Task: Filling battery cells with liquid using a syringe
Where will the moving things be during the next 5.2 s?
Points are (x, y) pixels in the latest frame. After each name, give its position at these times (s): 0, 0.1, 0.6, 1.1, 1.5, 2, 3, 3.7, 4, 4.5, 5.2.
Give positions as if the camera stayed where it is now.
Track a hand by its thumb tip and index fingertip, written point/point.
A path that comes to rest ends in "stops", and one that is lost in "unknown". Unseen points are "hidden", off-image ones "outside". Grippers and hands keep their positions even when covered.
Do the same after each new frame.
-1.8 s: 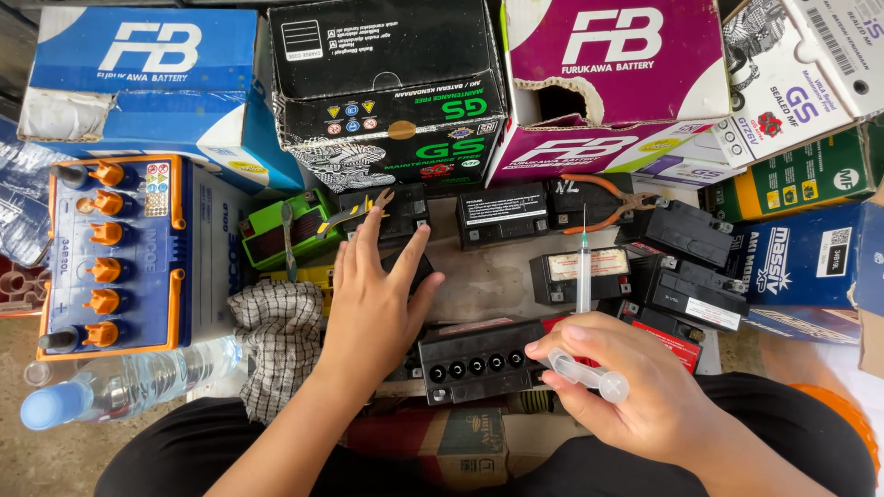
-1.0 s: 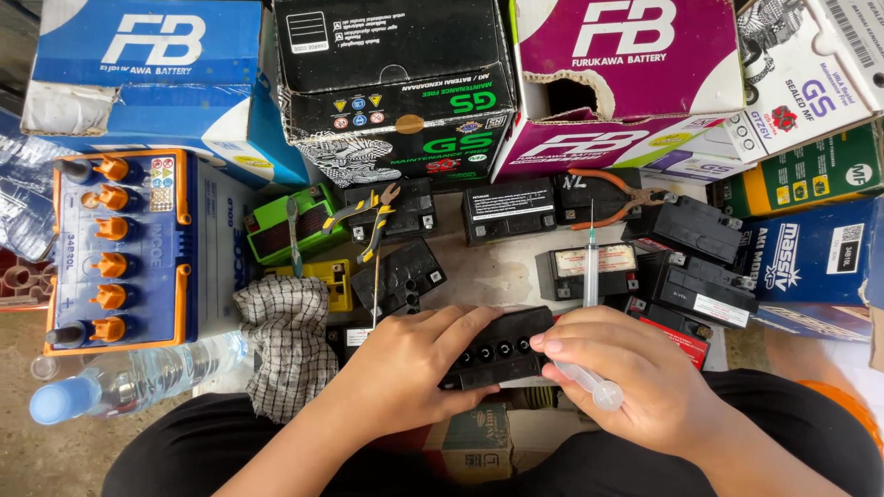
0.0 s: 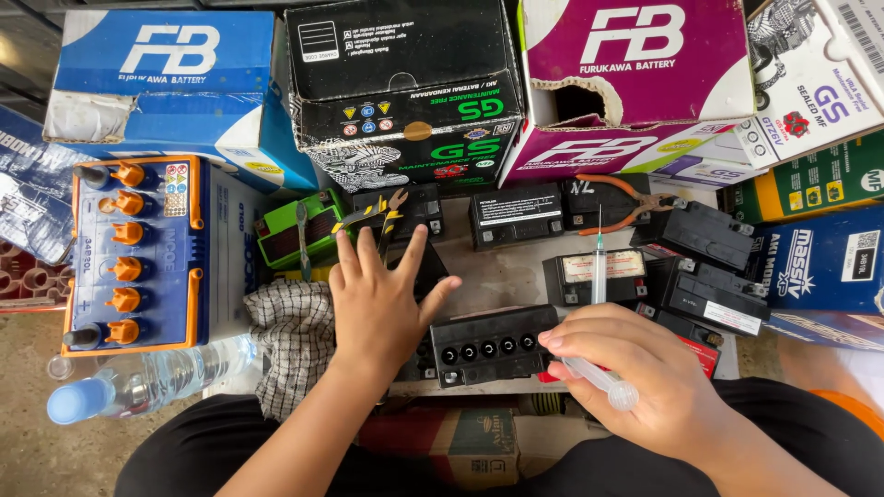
large clear plastic syringe without needle: (597, 380) (595, 381) (610, 364) (612, 353) (603, 359) (596, 349) (594, 355) (605, 350) (593, 353) (578, 354) (570, 356)
left hand: (456, 279)/(418, 225) (461, 278)/(424, 222) (457, 278)/(431, 219) (517, 401)/(513, 301) (511, 391)/(513, 307) stops
right hand: (555, 374)/(558, 342) (554, 375)/(557, 343) (567, 367)/(588, 315) (577, 361)/(663, 339) (582, 366)/(630, 349) (579, 365)/(634, 331) (575, 361)/(627, 347) (577, 370)/(680, 335) (564, 371)/(642, 341) (560, 367)/(620, 352) (557, 369)/(586, 355)

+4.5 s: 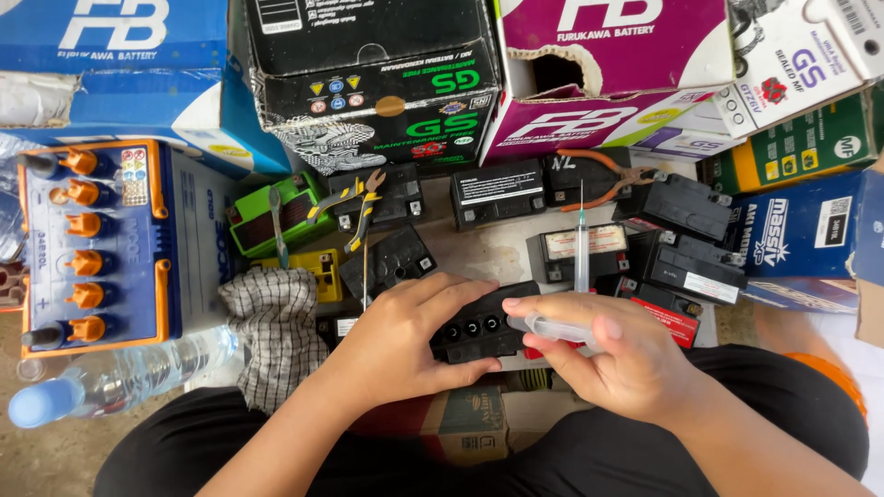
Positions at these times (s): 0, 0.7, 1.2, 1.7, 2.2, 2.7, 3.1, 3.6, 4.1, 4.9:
large clear plastic syringe without needle: (558, 329) (550, 331) (551, 333) (549, 333) (543, 332) (539, 331) (538, 331) (536, 331) (535, 326) (542, 339)
right hand: (541, 343)/(599, 323) (539, 345)/(566, 329) (538, 347)/(571, 334) (539, 346)/(571, 334) (536, 347)/(556, 330) (536, 346)/(553, 332) (536, 347)/(555, 335) (534, 348)/(554, 340) (534, 341)/(554, 320) (524, 353)/(558, 332)

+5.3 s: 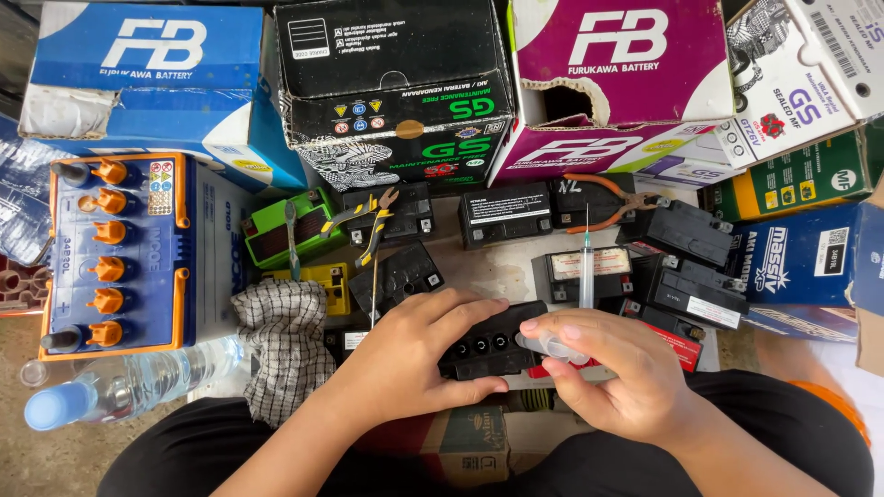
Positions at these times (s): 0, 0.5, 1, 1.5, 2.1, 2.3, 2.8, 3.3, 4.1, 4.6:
large clear plastic syringe without needle: (551, 347) (543, 342) (561, 336) (555, 337) (554, 337) (554, 338) (552, 337) (550, 337) (568, 340) (574, 339)
right hand: (546, 363)/(563, 332) (544, 357)/(553, 332) (564, 348)/(574, 325) (563, 352)/(571, 332) (558, 354)/(570, 332) (559, 354)/(572, 335) (560, 352)/(572, 332) (559, 350)/(566, 331) (597, 345)/(566, 289) (599, 346)/(551, 267)

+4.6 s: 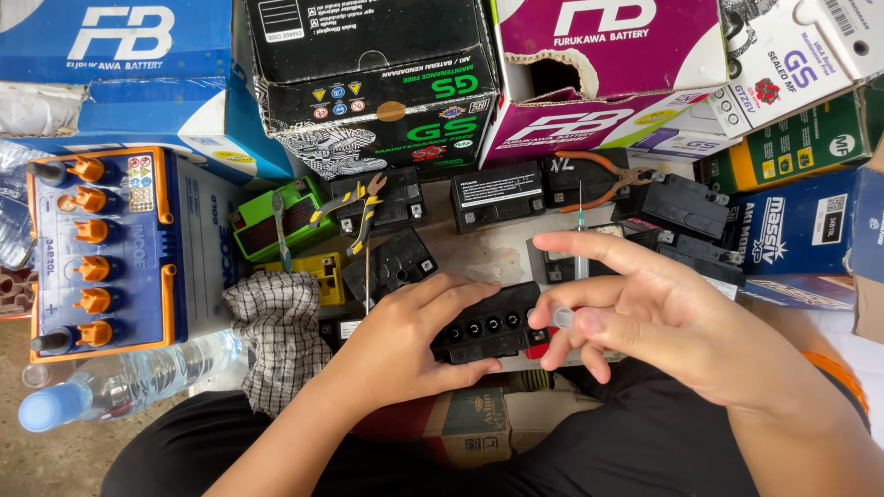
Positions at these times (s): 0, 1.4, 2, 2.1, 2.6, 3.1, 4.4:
large clear plastic syringe without needle: (561, 318) (573, 339) (570, 334) (567, 333) (541, 314) (543, 321) (560, 324)
right hand: (586, 323)/(536, 244) (579, 355)/(548, 336) (562, 352)/(549, 327) (557, 351)/(544, 321) (550, 334)/(551, 309) (540, 335)/(543, 311) (538, 332)/(550, 292)

